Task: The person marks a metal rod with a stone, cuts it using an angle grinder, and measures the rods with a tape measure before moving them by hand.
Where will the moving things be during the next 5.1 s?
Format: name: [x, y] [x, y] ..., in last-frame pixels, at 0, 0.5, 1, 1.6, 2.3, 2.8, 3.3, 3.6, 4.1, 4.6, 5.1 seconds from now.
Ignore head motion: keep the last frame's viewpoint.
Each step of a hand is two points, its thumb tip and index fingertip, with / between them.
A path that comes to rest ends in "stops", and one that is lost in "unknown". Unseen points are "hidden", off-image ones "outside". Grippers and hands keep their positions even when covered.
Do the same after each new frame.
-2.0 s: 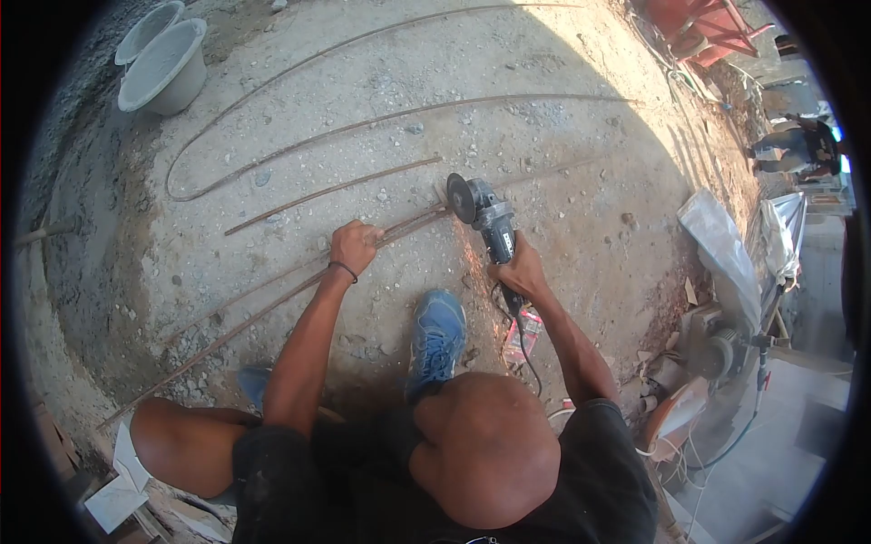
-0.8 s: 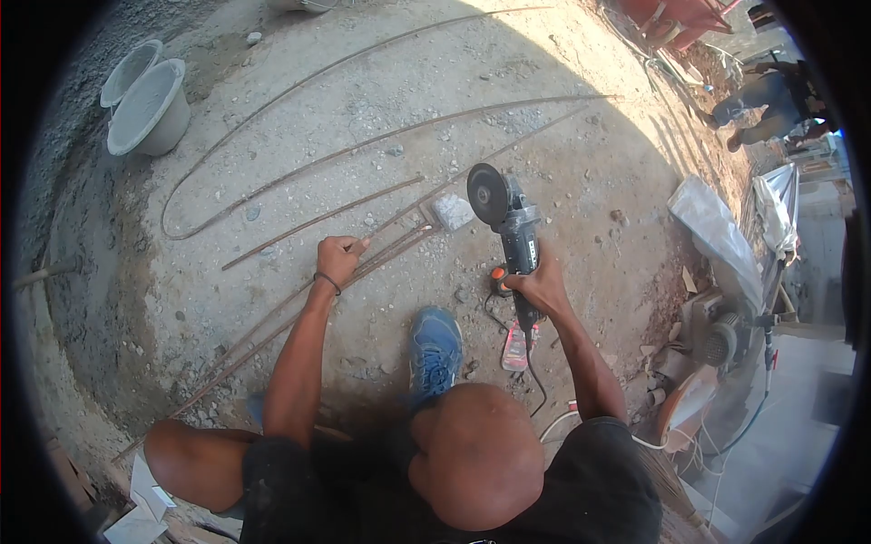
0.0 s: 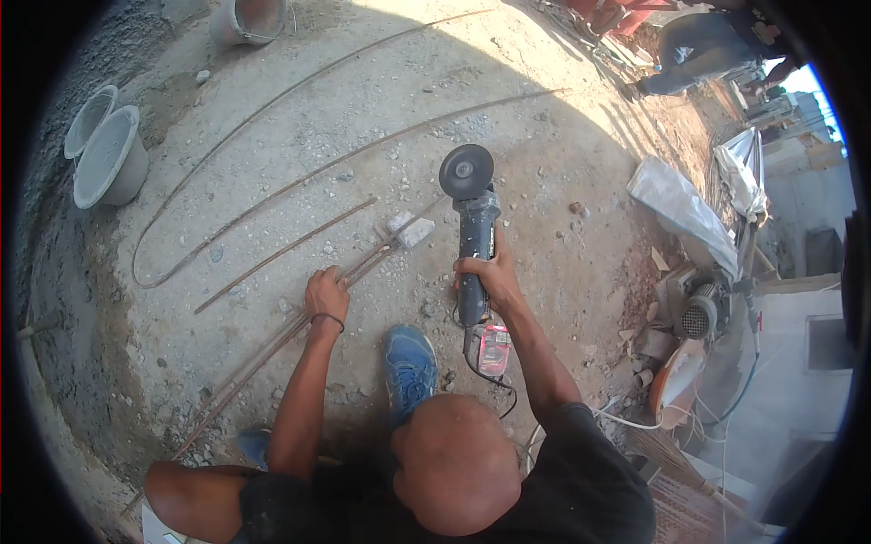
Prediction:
angle grinder: [475, 224] [498, 223] [508, 230] [509, 232] [508, 233] [513, 233] [515, 246] [528, 254] [530, 263] stops
left hand: [344, 280]/[336, 274] [444, 305]/[441, 284] [475, 308]/[462, 284] [470, 306]/[466, 272] [470, 306]/[466, 271] [493, 313]/[478, 288] [491, 322]/[468, 292] [406, 295]/[399, 271] [324, 286]/[311, 269] [329, 290]/[319, 288] [330, 290]/[323, 291]
right hand: [462, 265]/[482, 223] [480, 235]/[487, 230] [488, 241]/[497, 237] [486, 244]/[492, 242] [486, 244]/[492, 242] [492, 250]/[492, 247] [482, 274]/[496, 267] [512, 285]/[523, 274] [519, 287]/[530, 279] [518, 289]/[529, 280] [514, 293]/[531, 281]

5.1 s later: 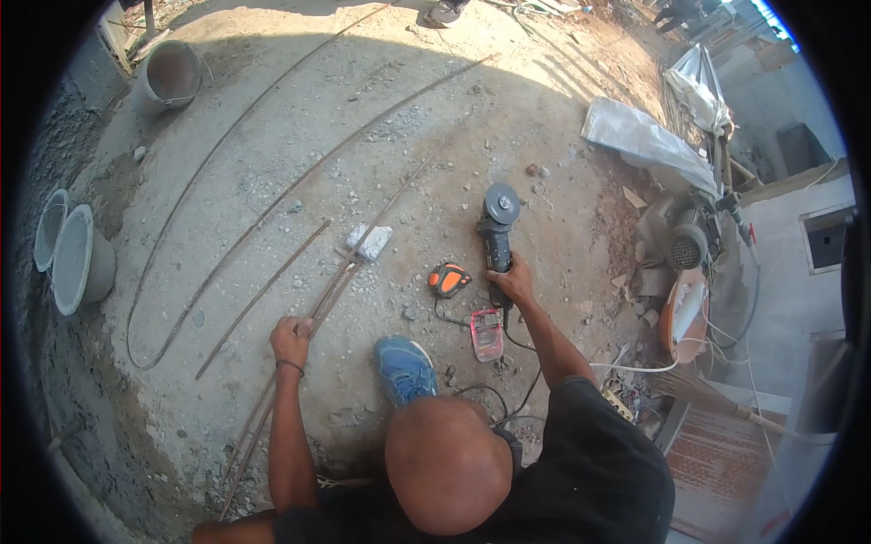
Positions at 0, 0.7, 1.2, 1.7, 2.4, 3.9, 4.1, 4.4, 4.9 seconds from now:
straight metal rod: [340, 269] [311, 141] [330, 53] [203, 73] [209, 130] [363, 207] [377, 197] [379, 199] [393, 201]
long U-shaped metal rod: [136, 366] [136, 366] [136, 366] [136, 366] [136, 366] [137, 367] [137, 366] [130, 392] [136, 528]
left hand: [309, 322]/[304, 325] [211, 274]/[203, 300] [118, 357]/[125, 390] [67, 359]/[74, 389] unknown
right hand: [488, 274]/[504, 257] [420, 132]/[447, 75] [315, 94]/[335, 52] [178, 108]/[224, 80] [162, 175]/[201, 148] [361, 194]/[357, 206] [375, 186]/[370, 197] [381, 186]/[375, 196] [397, 184]/[391, 192]

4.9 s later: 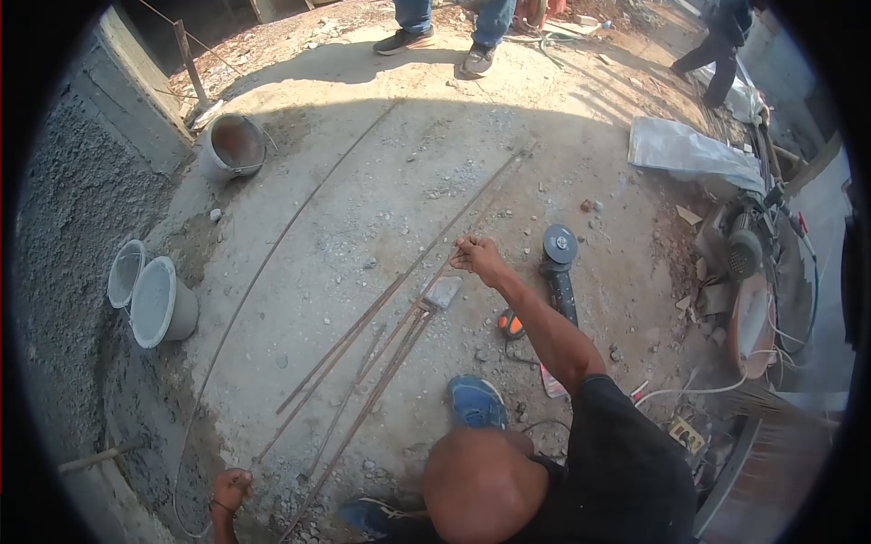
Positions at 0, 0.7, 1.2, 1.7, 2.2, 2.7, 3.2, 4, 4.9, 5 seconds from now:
long U-shaped metal rod: [186, 533] [194, 524] [198, 523] [210, 527] [228, 522] [229, 524] [227, 526] [226, 523] [222, 541] [219, 541]
left hand: [247, 473]/[251, 483] [264, 488]/[265, 497] [266, 486]/[268, 495] [276, 485]/[277, 492] [290, 475]/[291, 487] [299, 431]/[297, 426] [348, 388]/[337, 377] [360, 374]/[356, 369] [344, 356]/[340, 356] [336, 348]/[332, 349]
right hand: [459, 237]/[455, 245] [455, 233]/[451, 240] [455, 231]/[451, 238] [457, 231]/[451, 238] [458, 237]/[457, 242] [457, 231]/[456, 235] [464, 225]/[463, 227] [454, 231]/[452, 234] [456, 235]/[453, 239] [459, 237]/[456, 242]

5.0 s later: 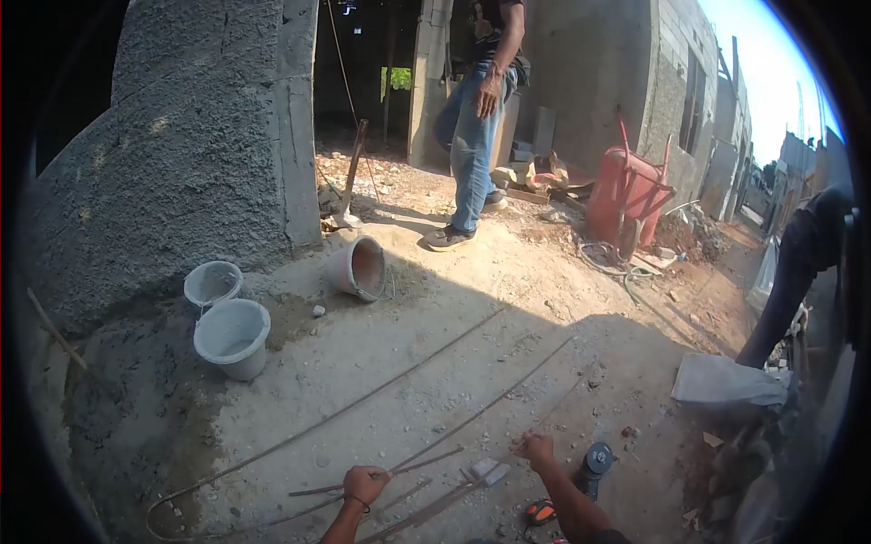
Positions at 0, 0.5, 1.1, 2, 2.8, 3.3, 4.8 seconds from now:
straight metal rod: [524, 441] [511, 446] [493, 487] [481, 489] [441, 534] [441, 533] hidden
pair of long metal rods: [395, 528] [395, 528] [395, 528] [395, 528] outside outside [185, 467]
left hand: [392, 476]/[385, 475] [398, 489]/[391, 488] [397, 480]/[388, 480] [281, 237]/[236, 195] outside outside [204, 475]/[178, 483]
right hand: [525, 433]/[520, 437] [508, 442]/[503, 446] [493, 483]/[488, 488] [483, 483]/[476, 488] [433, 541]/outside [444, 525]/[448, 530] [304, 489]/[319, 478]

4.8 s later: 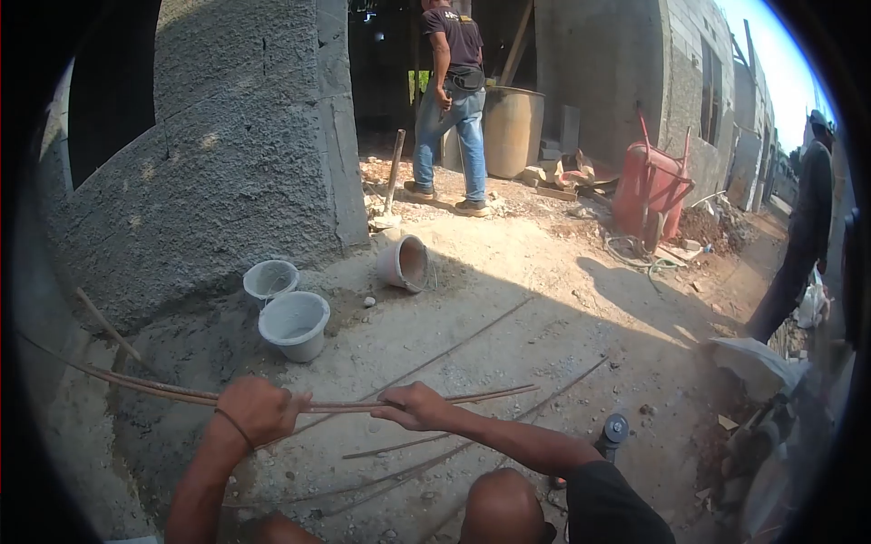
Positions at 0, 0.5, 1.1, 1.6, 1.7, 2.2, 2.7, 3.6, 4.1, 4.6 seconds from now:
pair of long metal rods: [279, 407] [280, 184] [411, 184] [431, 187] [433, 188] [432, 196] [442, 176] [464, 161] [445, 102] [453, 121]
left hand: [306, 400]/[277, 413] [346, 229]/[311, 235] [442, 222]/[429, 211] [463, 234]/[433, 219] [458, 234]/[429, 221] [441, 277]/[422, 243] [435, 243]/[433, 237] [476, 242]/[467, 214] [467, 242]/[461, 231] [485, 299]/[497, 271]
right hand: [377, 416]/[387, 411] [390, 337]/[385, 318] [434, 322]/[431, 305] [444, 317]/[440, 302] [445, 317]/[441, 301] [442, 324]/[435, 314] [448, 315]/[445, 307] [474, 286]/[467, 279] [467, 294]/[465, 284] [468, 287]/[462, 285]

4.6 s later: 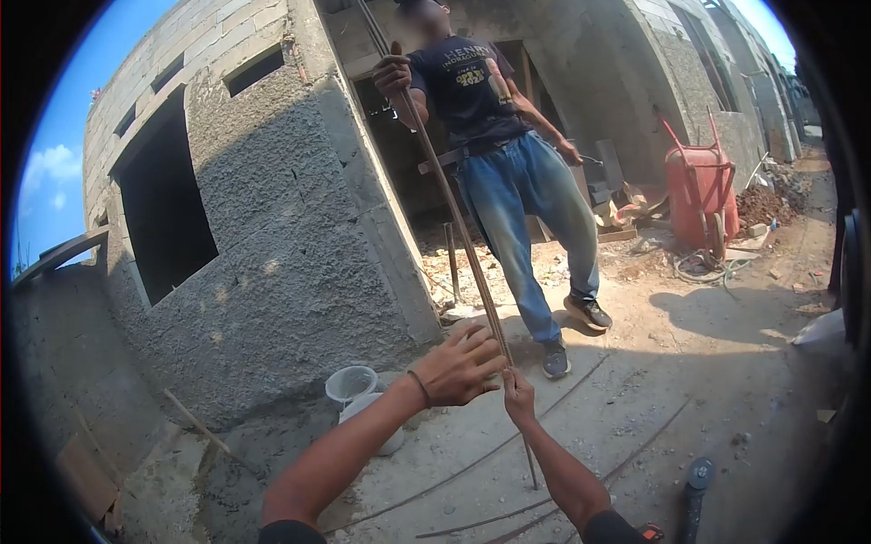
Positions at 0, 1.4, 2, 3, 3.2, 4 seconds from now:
straight metal rod: hidden [533, 541] outside [473, 525] [502, 524] [502, 524]
left hand: [494, 389]/[500, 361] [395, 543]/[399, 531] [398, 543]/[401, 531] [382, 519]/[383, 503] [388, 525]/[392, 509] [402, 541]/[411, 526]
right hand: [506, 372]/[504, 370] outside [554, 542]/outside outside outside outside

